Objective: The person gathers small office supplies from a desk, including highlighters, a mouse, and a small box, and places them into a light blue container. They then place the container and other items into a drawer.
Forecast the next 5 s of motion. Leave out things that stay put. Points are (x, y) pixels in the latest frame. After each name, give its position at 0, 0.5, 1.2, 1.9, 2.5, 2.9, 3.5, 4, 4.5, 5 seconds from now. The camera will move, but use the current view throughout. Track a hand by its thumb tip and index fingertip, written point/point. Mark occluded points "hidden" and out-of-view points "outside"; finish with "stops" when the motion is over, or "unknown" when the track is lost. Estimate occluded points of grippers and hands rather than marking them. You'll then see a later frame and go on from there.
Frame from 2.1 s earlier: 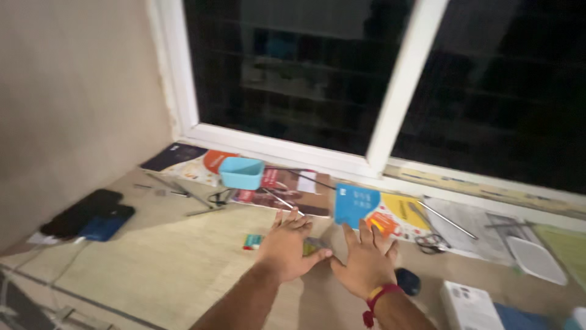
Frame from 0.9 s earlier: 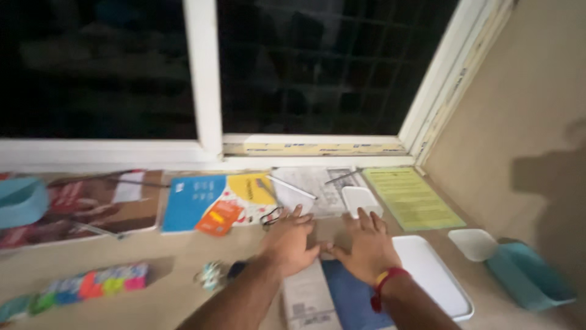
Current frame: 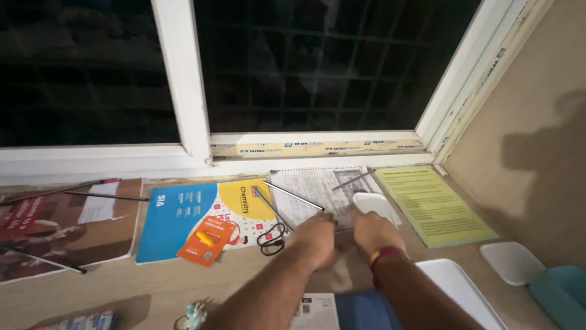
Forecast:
small white lid: (375, 207) (330, 185) (242, 208) outside outside outside stops
green eraser: hidden hidden (244, 228) outside outside outside outside stops
left hand: (330, 246)/(331, 222) (325, 214)/(324, 221) (235, 234)/(239, 224) outside outside outside outside outside/(4, 303) outside/(24, 297) outside/(28, 299)
right hand: (363, 223)/(354, 213) (334, 222)/(331, 193) (243, 237)/(249, 221) outside/(9, 280) outside (17, 312)/outside outside (47, 328)/(22, 287) outside/(111, 250) (114, 310)/(114, 255)

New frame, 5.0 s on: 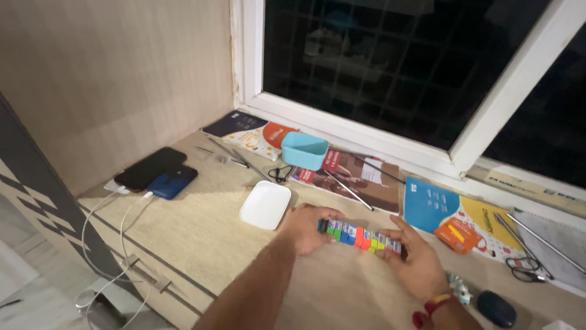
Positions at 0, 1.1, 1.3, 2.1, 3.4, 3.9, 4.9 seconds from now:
small white lid: (266, 204) (266, 204) (266, 204) (277, 198) (268, 201) (241, 183) (241, 183)
light blue container: (304, 151) (304, 151) (304, 151) (309, 143) (303, 250) (278, 217) (286, 215)
left hand: (335, 244)/(342, 216) (335, 242)/(333, 204) (330, 235)/(325, 203) (287, 201)/(281, 180) (284, 218)/(286, 222) (262, 210)/(254, 218) (266, 203)/(268, 190)
right hand: (383, 253)/(393, 216) (368, 255)/(380, 219) (349, 237)/(353, 225) (314, 173)/(317, 162) (325, 285)/(325, 277) (309, 226)/(309, 220) (324, 223)/(317, 191)

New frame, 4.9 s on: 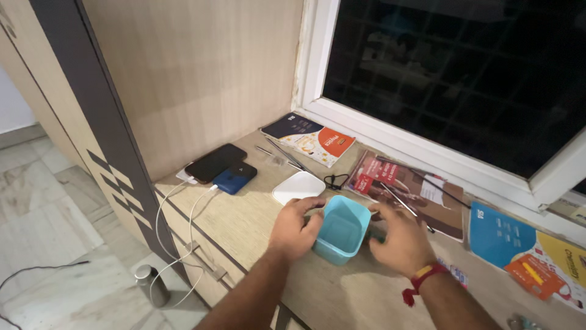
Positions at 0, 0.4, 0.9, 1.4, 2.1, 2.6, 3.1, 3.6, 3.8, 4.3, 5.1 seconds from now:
light blue container: (342, 230) (343, 232) (337, 243) (341, 241) (342, 234) (341, 237) (339, 244) (339, 243) (343, 239) stops
teal eraser with red and yellow ends: hidden (377, 223) (332, 214) (332, 225) (332, 225) (332, 225) (332, 225) (332, 225) (332, 225) (332, 225) hidden
white eraser in teal sleeve: hidden hidden hidden hidden (377, 240) (357, 208) (341, 224) (342, 224) (344, 229) stops
green eraser: (387, 251) (387, 251) (387, 251) (387, 251) (387, 251) (387, 251) (387, 251) (387, 251) (387, 251) (387, 251) (385, 218)
left hand: (319, 214)/(322, 200) (323, 225)/(332, 199) (323, 223)/(333, 200) (324, 226)/(335, 200) (329, 218)/(336, 197) (326, 221)/(333, 198) (327, 223)/(334, 196) (325, 225)/(335, 198) (328, 225)/(335, 201) (333, 217)/(338, 200) (341, 221)/(337, 201)
right hand: (375, 242)/(371, 208) (377, 230)/(381, 203) (340, 222)/(339, 212) (343, 214)/(344, 206) (374, 248)/(374, 235) (349, 217)/(353, 197) (345, 236)/(344, 220) (348, 231)/(344, 223) (352, 220)/(356, 215) (391, 259)/(387, 225) (385, 227)/(390, 196)

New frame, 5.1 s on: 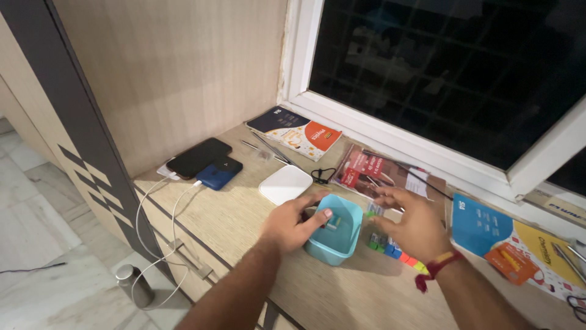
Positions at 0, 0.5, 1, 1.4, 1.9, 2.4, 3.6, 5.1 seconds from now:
green eraser: (373, 211) (346, 223) (344, 226) (345, 228) (345, 229) (354, 234) stops
green eraser: (375, 241) (375, 241) (375, 241) (375, 241) (375, 241) (375, 241) (344, 221) (347, 232)
right hand: (372, 220)/(377, 189) (347, 231)/(343, 194) (345, 235)/(343, 199) (349, 235)/(343, 198) (352, 231)/(342, 190) (378, 246)/(376, 219) (342, 232)/(342, 210) (365, 210)/(361, 204)

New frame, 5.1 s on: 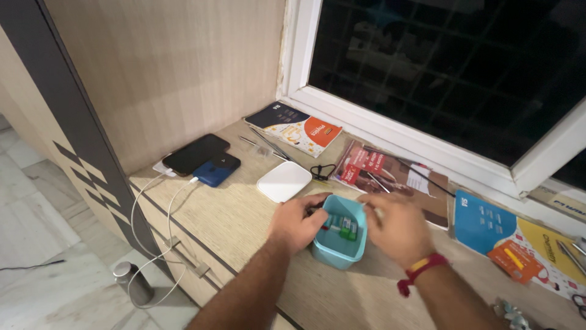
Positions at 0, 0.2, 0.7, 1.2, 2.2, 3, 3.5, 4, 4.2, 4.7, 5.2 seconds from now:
blue eraser: hidden (390, 245) (390, 245) (390, 245) (390, 245) (390, 245) (393, 242) (392, 219) (370, 225) (347, 227) (348, 228)
right hand: (364, 207)/(361, 201) (385, 225)/(384, 216) (382, 249)/(376, 218) (359, 231)/(357, 200) (362, 233)/(357, 212) (393, 246)/(392, 223) (396, 251)/(391, 223) (392, 232)/(397, 211) (367, 235)/(365, 212) (351, 234)/(350, 221) (370, 220)/(370, 205)

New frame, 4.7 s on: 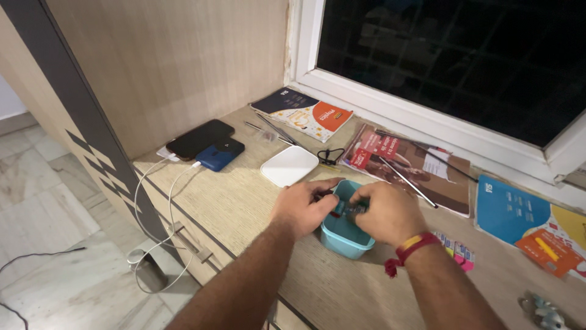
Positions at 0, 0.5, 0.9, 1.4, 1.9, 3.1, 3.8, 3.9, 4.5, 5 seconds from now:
blue eraser: (408, 232) (408, 232) (408, 232) (408, 230) (395, 209) (342, 202) (340, 205) (340, 205) (340, 205) hidden
blue eraser: hidden hidden (393, 228) (393, 228) (393, 228) (393, 228) (393, 228) (393, 228) (396, 206) (342, 197)
right hand: (355, 217)/(354, 205) (374, 202)/(375, 187) (408, 228)/(406, 209) (406, 242)/(400, 212) (396, 220)/(403, 197) (342, 213)/(349, 197) (408, 241)/(403, 211) (405, 240)/(399, 210) (396, 216)/(404, 200) (347, 208)/(344, 193)

